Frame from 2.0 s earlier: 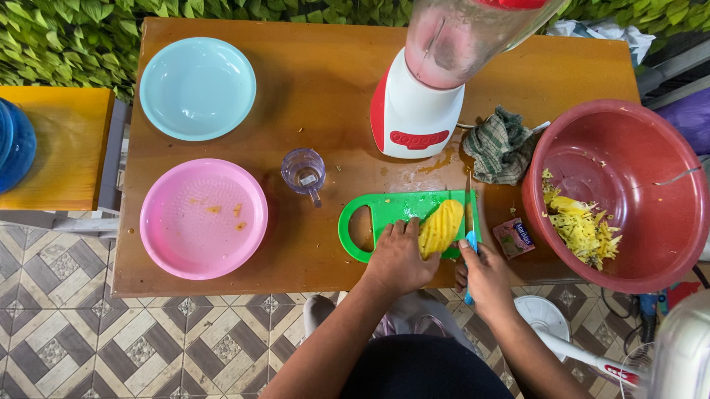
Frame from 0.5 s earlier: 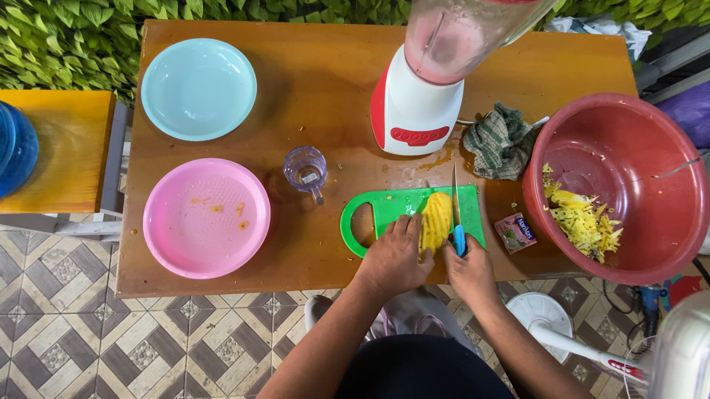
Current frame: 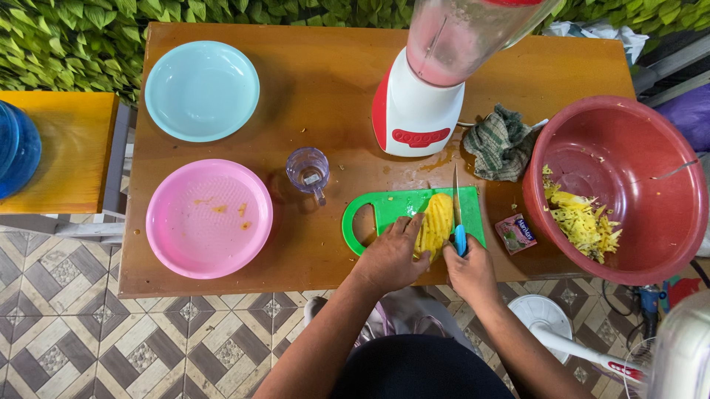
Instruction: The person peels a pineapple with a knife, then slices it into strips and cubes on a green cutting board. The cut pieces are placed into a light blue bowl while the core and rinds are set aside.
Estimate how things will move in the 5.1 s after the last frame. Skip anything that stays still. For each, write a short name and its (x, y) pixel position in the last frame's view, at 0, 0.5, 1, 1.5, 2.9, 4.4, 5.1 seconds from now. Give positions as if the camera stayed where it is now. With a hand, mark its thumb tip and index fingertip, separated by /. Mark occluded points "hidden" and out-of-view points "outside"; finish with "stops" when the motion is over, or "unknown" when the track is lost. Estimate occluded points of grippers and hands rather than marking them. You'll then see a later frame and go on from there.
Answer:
knife with blue handle: (458, 225) (492, 230) (494, 237) (466, 216) (440, 221) (459, 234) (461, 221)
peeled pineapple: (435, 225) (429, 226) (428, 230) (428, 225) (414, 219) (420, 230) (424, 225)
left hand: (426, 255)/(416, 213) (402, 248)/(414, 208) (394, 243)/(418, 211) (430, 258)/(414, 201) (407, 239)/(413, 199) (435, 242)/(400, 225) (449, 237)/(405, 229)
right hand: (446, 244)/(446, 248) (498, 253)/(508, 253) (517, 249)/(519, 244) (495, 221)/(495, 220) (446, 230)/(460, 226) (455, 254)/(460, 265) (463, 250)/(477, 241)

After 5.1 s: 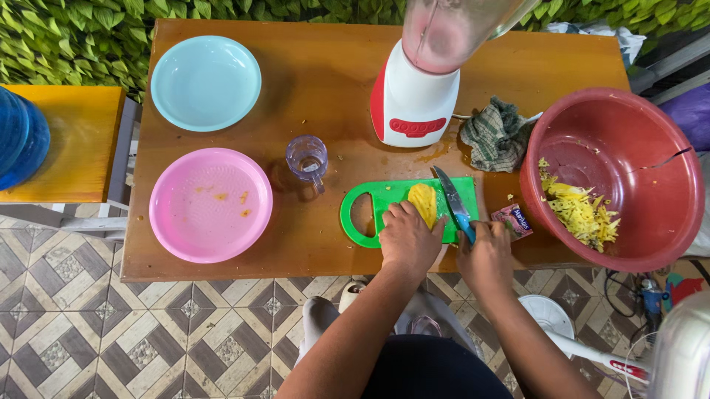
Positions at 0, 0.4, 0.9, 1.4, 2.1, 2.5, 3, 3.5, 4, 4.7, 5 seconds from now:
small clear purple cup: (307, 157) (307, 157) (307, 157) (307, 157) (305, 155) (320, 141) (341, 122) (352, 119) stops
left hand: (446, 221)/(402, 215) (442, 222)/(400, 215) (434, 227)/(399, 223) (381, 224)/(370, 230) (291, 194)/(291, 198) (271, 187)/(274, 189) (247, 190)/(249, 197) (215, 202)/(219, 210) (211, 205)/(214, 216) (200, 208)/(204, 211) (202, 211)/(204, 216)
right hand: (459, 235)/(473, 226) (447, 234)/(458, 220) (440, 233)/(445, 223) (445, 218)/(453, 209) (314, 185)/(319, 184) (328, 164)/(328, 175) (347, 146)/(354, 162) (358, 140)/(365, 150) (347, 146)/(360, 146) (260, 126)/(274, 140) (251, 106)/(255, 120)

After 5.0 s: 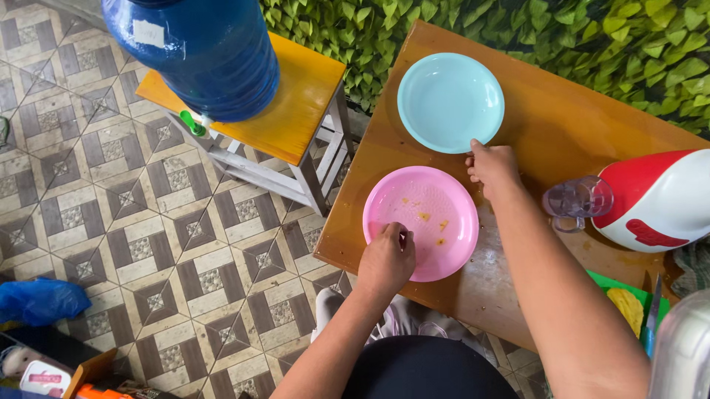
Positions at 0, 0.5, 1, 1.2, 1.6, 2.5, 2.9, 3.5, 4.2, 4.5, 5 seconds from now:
light blue bowl: (450, 103) (494, 147) (504, 162) (505, 163) (505, 163) (507, 163) (495, 194) (488, 262) (475, 276) stops
pink bowl: (420, 223) (420, 223) (420, 223) (420, 223) (420, 223) (407, 226) (391, 225) (385, 203) (432, 171) (459, 165) (489, 165)
left hand: (410, 235)/(403, 237) (416, 241)/(409, 243) (423, 256)/(416, 258) (421, 256)/(416, 256) (387, 241)/(382, 238) (364, 234)/(355, 240) (346, 233)/(339, 239) (344, 214)/(337, 220) (392, 179)/(385, 183) (418, 171)/(411, 176) (453, 168)/(442, 174)
right hand: (471, 140)/(468, 155) (514, 189)/(509, 198) (519, 205)/(511, 213) (500, 230)/(494, 241) (468, 260)/(469, 269) (511, 208)/(501, 220) (506, 238)/(502, 248) (507, 308)/(500, 318) (497, 322)/(492, 335) stops

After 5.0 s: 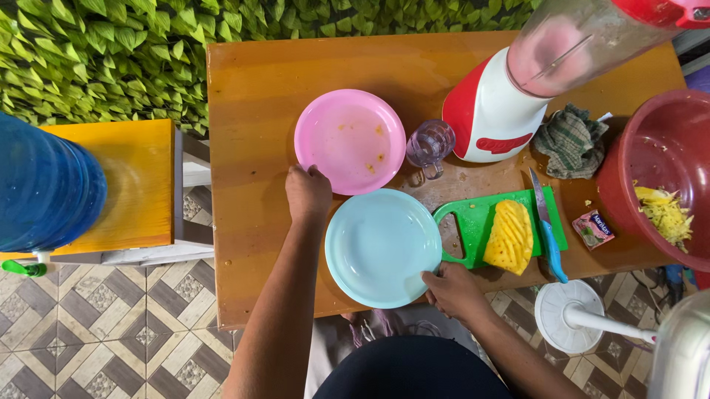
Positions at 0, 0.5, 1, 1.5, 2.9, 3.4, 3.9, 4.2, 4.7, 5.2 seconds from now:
peeled pineapple: (509, 236) (509, 236) (509, 236) (525, 234) (517, 234) (517, 234) (517, 234) (517, 234) (527, 237) (537, 235)
peeled pineapple half: hidden hidden hidden hidden (466, 227) (374, 247) (354, 247) (362, 248) (372, 256) (372, 256)
left hand: (313, 167)/(310, 176) (313, 162)/(312, 179) (463, 241)/(444, 237) (545, 259)/(497, 241) (492, 256)/(478, 257) (395, 269)/(387, 273) (376, 275)/(360, 285) (395, 272)/(372, 272) (541, 257)/(504, 250) (553, 251)/(518, 247)
right hand: (423, 273)/(428, 288) (426, 270)/(429, 287) (514, 277)/(515, 284) (565, 261)/(566, 257) (502, 239)/(505, 223) (413, 257)/(414, 238) (452, 272)/(448, 252) (539, 250)/(535, 235) (563, 242)/(561, 234) (572, 236)/(578, 232)

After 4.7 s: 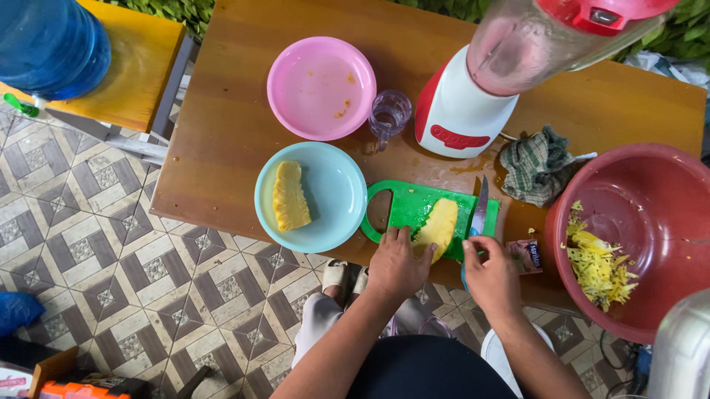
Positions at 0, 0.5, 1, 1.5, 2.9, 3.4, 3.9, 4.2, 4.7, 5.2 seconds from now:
knife with blue handle: (478, 224) (478, 224) (478, 224) (491, 241) (455, 240) (456, 237) (458, 233) (455, 228) (458, 235) (459, 239)
peeled pineapple: (436, 229) (453, 235) (453, 234) (451, 237) (438, 218) stops
left hand: (434, 248)/(408, 232) (455, 251)/(429, 238) (456, 251)/(432, 241) (453, 251)/(429, 245) (443, 225)/(422, 226) (439, 218)/(426, 230) (436, 213)/(422, 220) stops
right hand: (466, 245)/(472, 240) (483, 247)/(495, 247) (467, 258)/(485, 252) (487, 275)/(491, 276) (456, 274)/(464, 274) (470, 267)/(472, 272) (473, 256)/(478, 267) (471, 250)/(475, 260) (476, 261)/(481, 274) (476, 263)/(475, 273)

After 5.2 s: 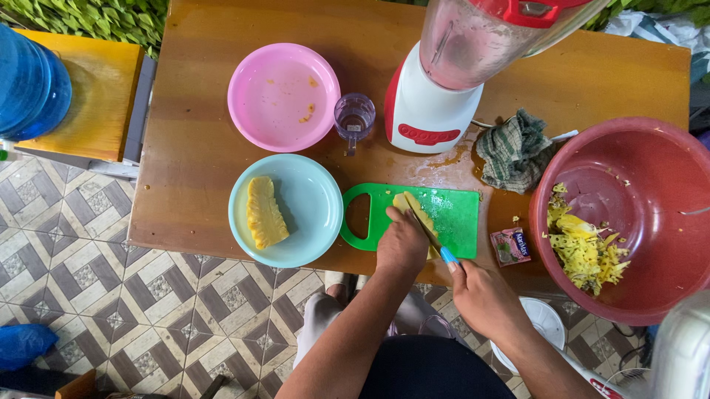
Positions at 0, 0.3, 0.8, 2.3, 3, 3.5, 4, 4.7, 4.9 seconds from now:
knife with blue handle: (435, 241) (439, 247) (449, 266) (440, 256) (427, 246) (428, 231) (426, 228) (422, 235) (420, 234)
peeled pineapple: (414, 219) (411, 222) (412, 223) (403, 216) (396, 216) (399, 222) stops
left hand: (411, 211)/(402, 221) (411, 212)/(400, 221) (412, 213)/(400, 222) (412, 226)/(389, 221) (402, 222)/(393, 229) (399, 214)/(388, 222) (401, 226)/(398, 227) stops
right hand: (454, 264)/(457, 272) (464, 275)/(472, 295) (469, 293)/(476, 309) (454, 277)/(447, 295) (438, 264)/(437, 274) (448, 250)/(457, 261) (446, 243)/(455, 254) (435, 252)/(446, 261) (435, 250)/(445, 262)

